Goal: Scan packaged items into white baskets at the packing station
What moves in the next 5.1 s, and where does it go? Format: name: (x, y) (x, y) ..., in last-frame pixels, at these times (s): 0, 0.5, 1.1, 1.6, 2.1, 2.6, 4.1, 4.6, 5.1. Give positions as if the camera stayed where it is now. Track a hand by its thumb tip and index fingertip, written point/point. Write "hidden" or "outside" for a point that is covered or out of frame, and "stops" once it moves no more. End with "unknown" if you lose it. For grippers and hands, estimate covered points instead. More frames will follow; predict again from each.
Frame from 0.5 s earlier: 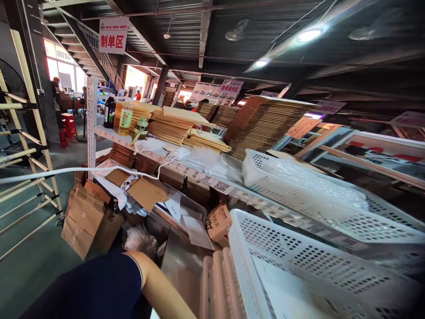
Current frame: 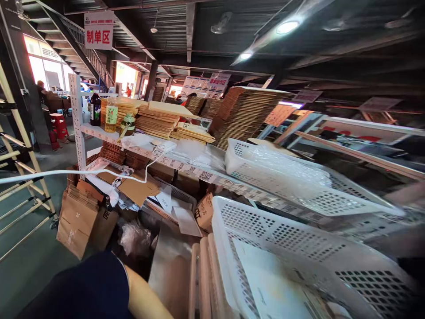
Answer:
white sachet: hidden (300, 291) (300, 291) (300, 291) (300, 291) outside outside outside outside
white sachet: hidden hidden hidden hidden hidden (300, 301) (300, 301) (300, 301) (332, 309)

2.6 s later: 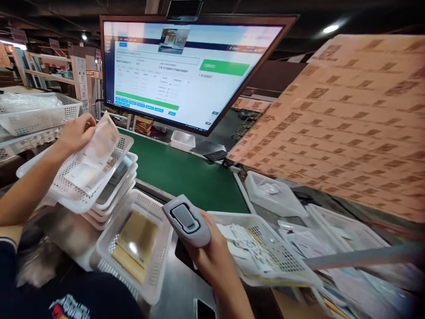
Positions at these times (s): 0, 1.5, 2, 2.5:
gray handheld barcode scanner: (187, 220) (217, 196) (194, 191) (166, 188)
white sachet: (101, 142) (138, 209) (134, 239) (134, 239)
white sachet: (84, 175) (84, 175) (84, 175) (91, 170)
left hand: (90, 128)/(90, 127) (112, 150)/(114, 145) (88, 170)/(90, 162) (89, 152)/(87, 151)
right hand: (183, 227)/(178, 215) (194, 202)/(193, 194) (177, 201)/(177, 192) (156, 196)/(159, 189)

